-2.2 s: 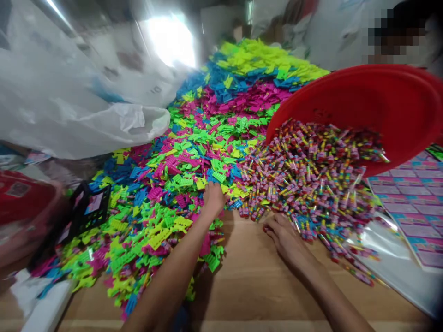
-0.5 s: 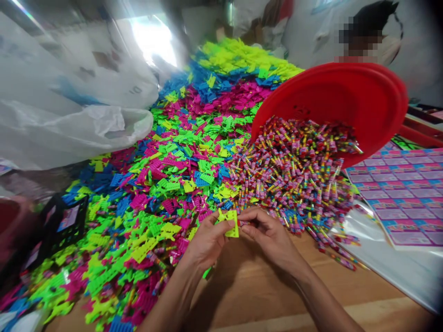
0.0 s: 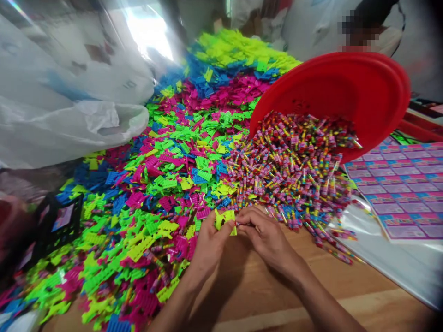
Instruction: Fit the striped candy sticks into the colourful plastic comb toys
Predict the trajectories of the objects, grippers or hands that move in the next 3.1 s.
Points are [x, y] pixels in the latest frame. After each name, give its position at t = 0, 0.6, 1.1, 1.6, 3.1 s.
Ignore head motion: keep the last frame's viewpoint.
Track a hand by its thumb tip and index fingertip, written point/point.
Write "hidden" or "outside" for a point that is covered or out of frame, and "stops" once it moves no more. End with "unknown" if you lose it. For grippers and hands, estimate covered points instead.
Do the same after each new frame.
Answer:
striped candy stick: hidden hidden hidden [248, 217] [236, 216]
left hand: [237, 220]/[231, 220] [164, 222]/[157, 214] [198, 176]/[198, 169] [201, 187]/[209, 178] [237, 225]/[231, 212]
right hand: [240, 224]/[235, 228] [251, 210]/[245, 209] [240, 213]/[239, 213] [248, 221]/[242, 211] [242, 222]/[236, 217]

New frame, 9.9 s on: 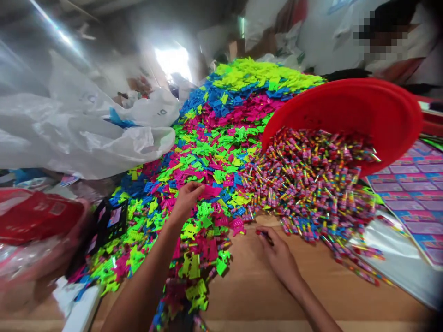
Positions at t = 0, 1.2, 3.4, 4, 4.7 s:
pink plastic comb toy: [207, 191] [231, 236] hidden hidden hidden
striped candy stick: [266, 237] [238, 226] hidden hidden hidden
striped candy stick: hidden hidden [276, 239] [274, 242] [260, 246]
left hand: [207, 186]/[204, 189] [230, 240]/[235, 225] unknown
right hand: [261, 236]/[256, 230] [234, 228]/[236, 226] [280, 243]/[273, 239] [272, 245]/[271, 245] [262, 249]/[256, 246]

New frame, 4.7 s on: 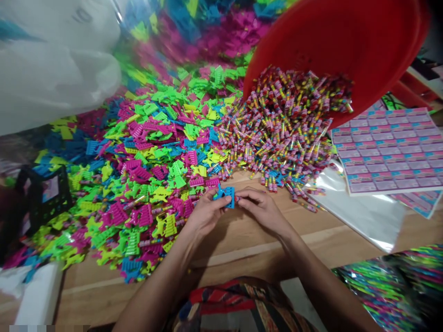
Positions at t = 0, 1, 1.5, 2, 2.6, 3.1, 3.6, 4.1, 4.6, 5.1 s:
blue plastic comb toy: [226, 196] [213, 202] hidden hidden hidden hidden hidden hidden hidden hidden
striped candy stick: [237, 198] [228, 209] hidden hidden hidden hidden hidden hidden hidden hidden
pink plastic comb toy: hidden hidden [212, 185] [220, 187] [229, 190] [232, 195] [235, 200] [234, 198] [227, 198] [227, 195]
striped candy stick: hidden hidden hidden [254, 192] [247, 192] [242, 196] [244, 201] [243, 202] [236, 203] [238, 198]
left hand: [235, 198]/[227, 193] [220, 204]/[212, 202] [194, 188]/[193, 184] unknown
right hand: [238, 201]/[232, 199] [236, 211]/[228, 203] [258, 195]/[256, 197] [252, 197]/[247, 187] [247, 196]/[240, 189] [243, 198]/[235, 195] [246, 203]/[241, 203] [246, 201]/[240, 203] [241, 201]/[233, 201] [242, 202]/[231, 195]

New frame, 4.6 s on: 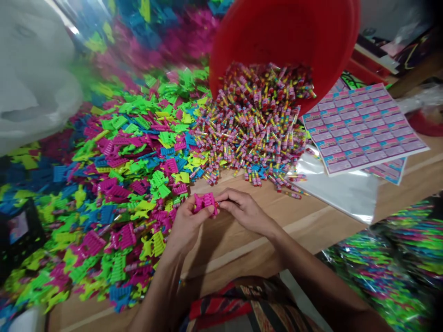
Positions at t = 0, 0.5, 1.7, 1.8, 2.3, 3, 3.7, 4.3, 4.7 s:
left hand: [216, 205]/[211, 201] [214, 202]/[211, 200] [220, 205]/[214, 203] [220, 206]/[214, 204] [215, 207]/[210, 209] [220, 213]/[213, 207] [135, 199]/[125, 185] [185, 178]/[177, 168] [204, 190]/[200, 180]
right hand: [220, 203]/[213, 204] [222, 204]/[210, 199] [223, 204]/[219, 203] [224, 206]/[221, 207] [222, 207]/[217, 214] [221, 209]/[215, 210] [257, 182]/[251, 185] [247, 189]/[242, 190] [236, 192]/[234, 192]

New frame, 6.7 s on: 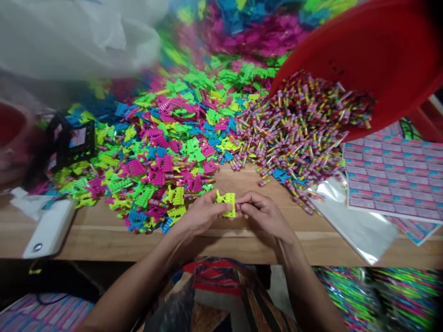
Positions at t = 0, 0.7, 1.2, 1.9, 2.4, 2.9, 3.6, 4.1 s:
striped candy stick: hidden hidden [261, 185] [252, 185] [235, 173] [236, 177] [235, 183] [235, 185]
left hand: [238, 207]/[228, 199] [209, 181]/[196, 174] [188, 145]/[189, 144] [190, 142]/[194, 129] [225, 178]/[222, 165] [225, 174]/[220, 171] [233, 183]/[227, 178] [235, 184]/[230, 182]
right hand: [240, 206]/[234, 205] [267, 208]/[260, 203] [263, 188]/[258, 185] [254, 187]/[252, 187] [231, 175]/[230, 173] [234, 180]/[230, 175] [233, 184]/[231, 182] [236, 187]/[233, 187]

